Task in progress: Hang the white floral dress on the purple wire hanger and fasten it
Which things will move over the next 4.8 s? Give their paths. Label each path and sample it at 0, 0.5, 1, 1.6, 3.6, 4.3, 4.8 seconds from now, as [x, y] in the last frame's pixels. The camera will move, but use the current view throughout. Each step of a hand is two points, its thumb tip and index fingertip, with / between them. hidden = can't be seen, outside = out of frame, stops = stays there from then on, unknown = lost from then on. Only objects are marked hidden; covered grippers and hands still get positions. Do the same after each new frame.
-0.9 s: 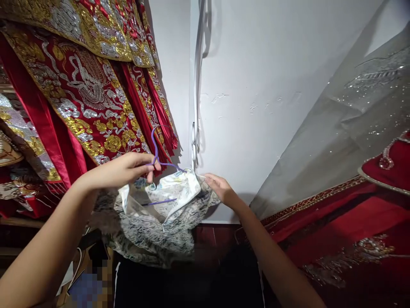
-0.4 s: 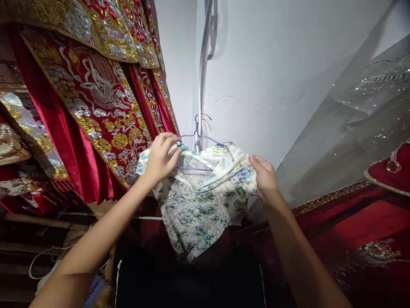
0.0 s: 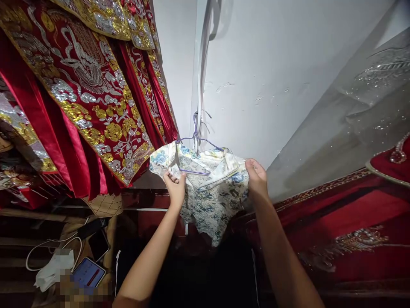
white floral dress: [204, 190] [184, 182] [178, 188] [197, 184] [200, 216] [180, 213] [180, 199]
left hand: [183, 175]/[172, 172] [178, 196]/[174, 193] [181, 198]/[177, 198] [192, 211]/[192, 211] [200, 182]/[202, 184] [163, 200]/[157, 206] [158, 183]/[151, 183]
right hand: [246, 161]/[241, 162] [200, 194]/[199, 202] [191, 201]/[193, 208] [190, 207]/[190, 216] unknown

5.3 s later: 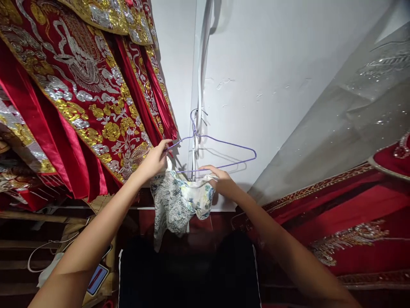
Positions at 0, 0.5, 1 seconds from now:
white floral dress: [181, 199] [206, 190] [206, 190]
purple wire hanger: [202, 147] [197, 139] [196, 138]
left hand: [166, 155]/[173, 147] [162, 148]/[165, 146] [170, 149]/[169, 146]
right hand: [211, 182]/[203, 172] [241, 161]/[241, 162] [235, 158]/[228, 157]

